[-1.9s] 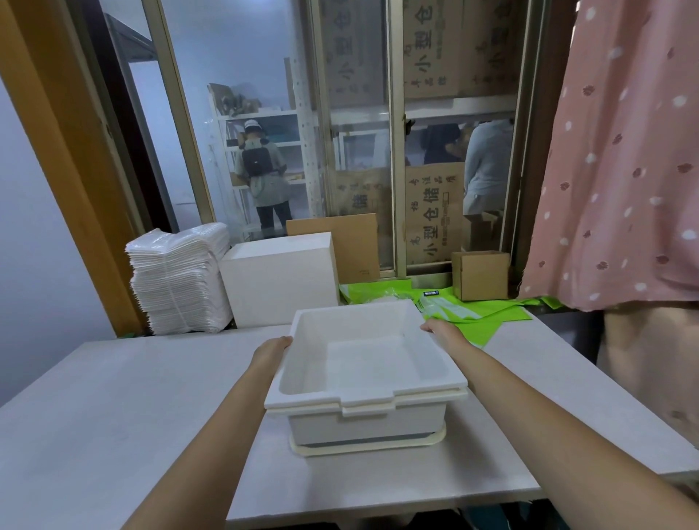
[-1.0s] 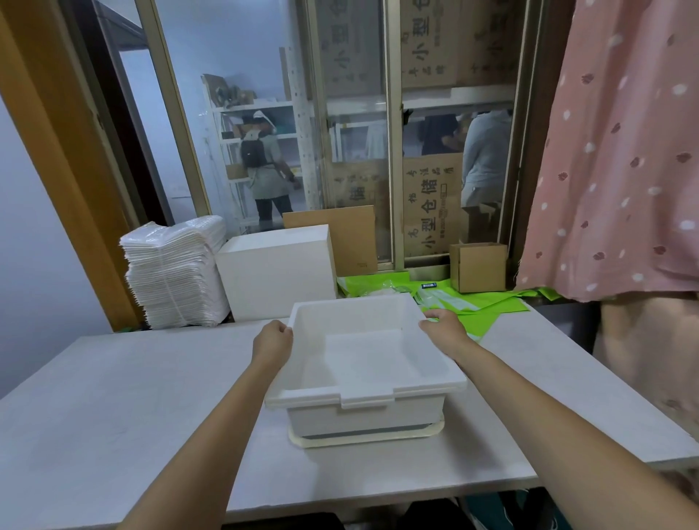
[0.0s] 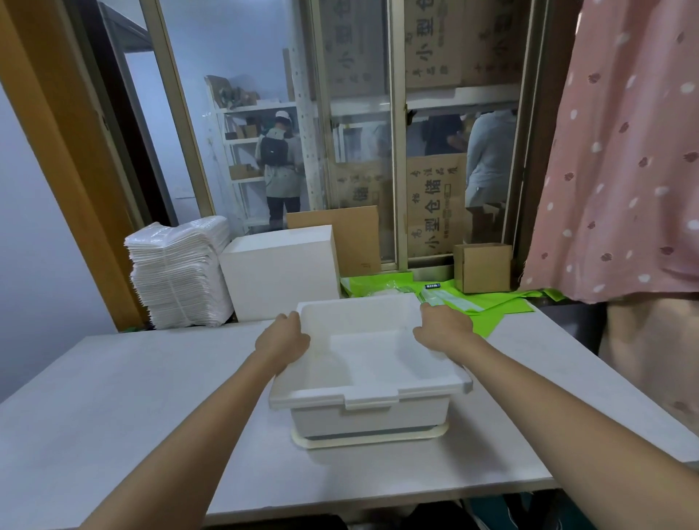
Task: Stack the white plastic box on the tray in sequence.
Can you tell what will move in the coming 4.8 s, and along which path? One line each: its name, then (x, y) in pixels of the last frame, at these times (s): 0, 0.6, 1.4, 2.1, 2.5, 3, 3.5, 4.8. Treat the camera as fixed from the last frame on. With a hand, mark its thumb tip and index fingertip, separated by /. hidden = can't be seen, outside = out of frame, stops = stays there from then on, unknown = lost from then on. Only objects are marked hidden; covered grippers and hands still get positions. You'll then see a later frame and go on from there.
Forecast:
left hand: (297, 332)/(294, 325) (301, 329)/(296, 317) (300, 313)/(291, 302) (300, 352)/(292, 335) (191, 352)/(178, 338) outside outside outside
right hand: (422, 324)/(427, 315) (416, 319)/(420, 308) (411, 315)/(416, 302) (430, 347)/(437, 332) (302, 322)/(305, 303) outside outside outside

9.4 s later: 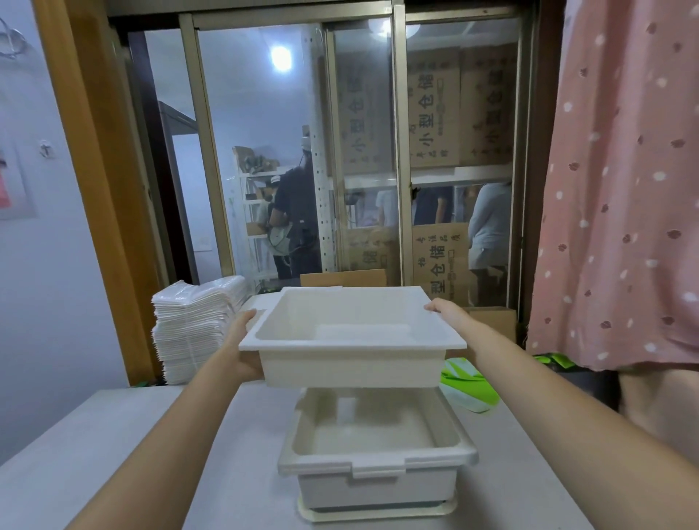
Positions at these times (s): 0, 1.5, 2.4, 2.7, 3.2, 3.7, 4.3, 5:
white plastic box: (353, 333) (368, 338) (369, 390) (369, 396) (371, 409) (372, 419) stops
left hand: (270, 312)/(283, 324) (302, 305)/(301, 323) (298, 361)/(299, 370) (299, 365)/(298, 374) (302, 377)/(298, 384) (302, 386)/(306, 399) (305, 387)/(307, 405) (302, 385)/(306, 373)
right hand: (424, 309)/(421, 320) (429, 303)/(422, 310) (431, 353)/(433, 356) (431, 364)/(436, 363) (432, 374)/(438, 375) (431, 378)/(430, 381) (432, 385)/(432, 390) (427, 375)/(426, 368)

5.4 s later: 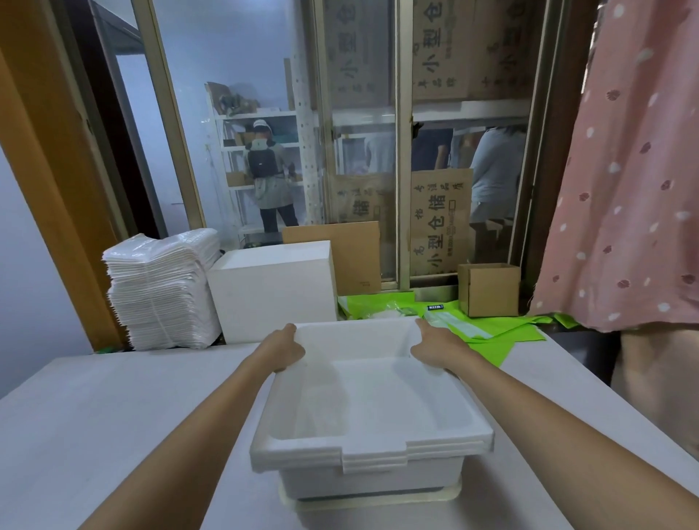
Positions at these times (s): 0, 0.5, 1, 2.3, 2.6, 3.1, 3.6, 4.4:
left hand: (294, 347)/(295, 330) (297, 352)/(293, 328) (282, 416)/(281, 381) (112, 404)/(94, 398) outside outside outside outside
right hand: (417, 346)/(416, 325) (412, 340)/(421, 323) (437, 388)/(446, 364) (284, 348)/(290, 320) outside outside outside outside

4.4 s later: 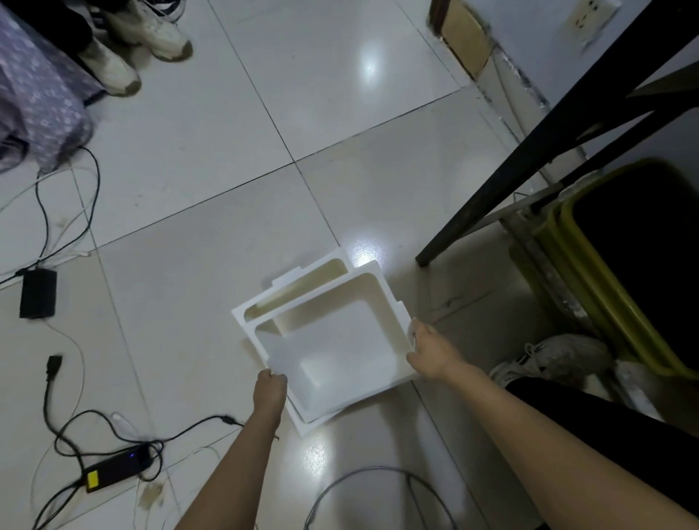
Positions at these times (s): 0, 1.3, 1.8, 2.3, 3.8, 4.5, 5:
white plastic box: (333, 344) (367, 383) (333, 447) hidden hidden hidden hidden
left hand: (281, 384)/(280, 381) (279, 370)/(274, 361) (179, 297)/(181, 290) unknown
right hand: (412, 353)/(414, 331) (445, 354)/(441, 320) (466, 316)/(448, 278) unknown

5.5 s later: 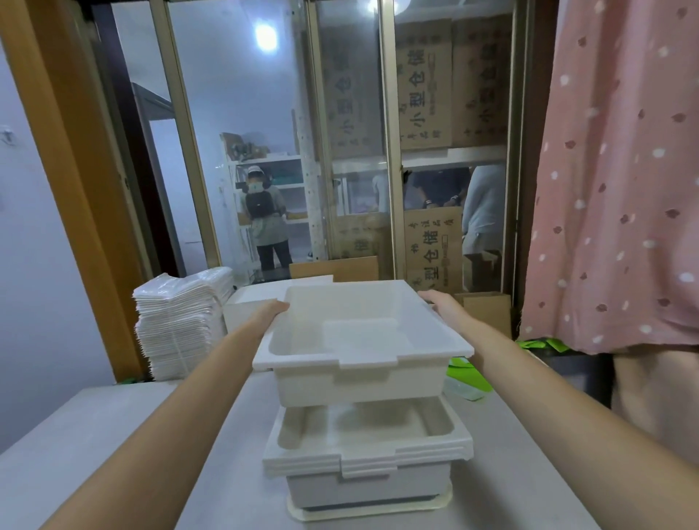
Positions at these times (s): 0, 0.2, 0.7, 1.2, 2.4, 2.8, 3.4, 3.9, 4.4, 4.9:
white plastic box: (358, 341) (362, 356) (364, 386) (363, 398) (365, 410) stops
left hand: (288, 307)/(289, 314) (286, 326)/(289, 333) (288, 354)/(289, 362) (287, 368)/(289, 370) (288, 376)/(289, 374) (287, 375)/(289, 374) (290, 378)/(291, 385) (303, 364)/(301, 348) (299, 365)/(293, 357) (300, 398)/(291, 382)
right hand: (417, 293)/(410, 305) (417, 307)/(411, 318) (411, 336)/(414, 349) (434, 362)/(431, 365) (430, 370)/(422, 361) (430, 370)/(422, 363) (428, 378)/(428, 373) (411, 358)/(406, 336) (412, 363)/(415, 345) (428, 391)/(432, 368)

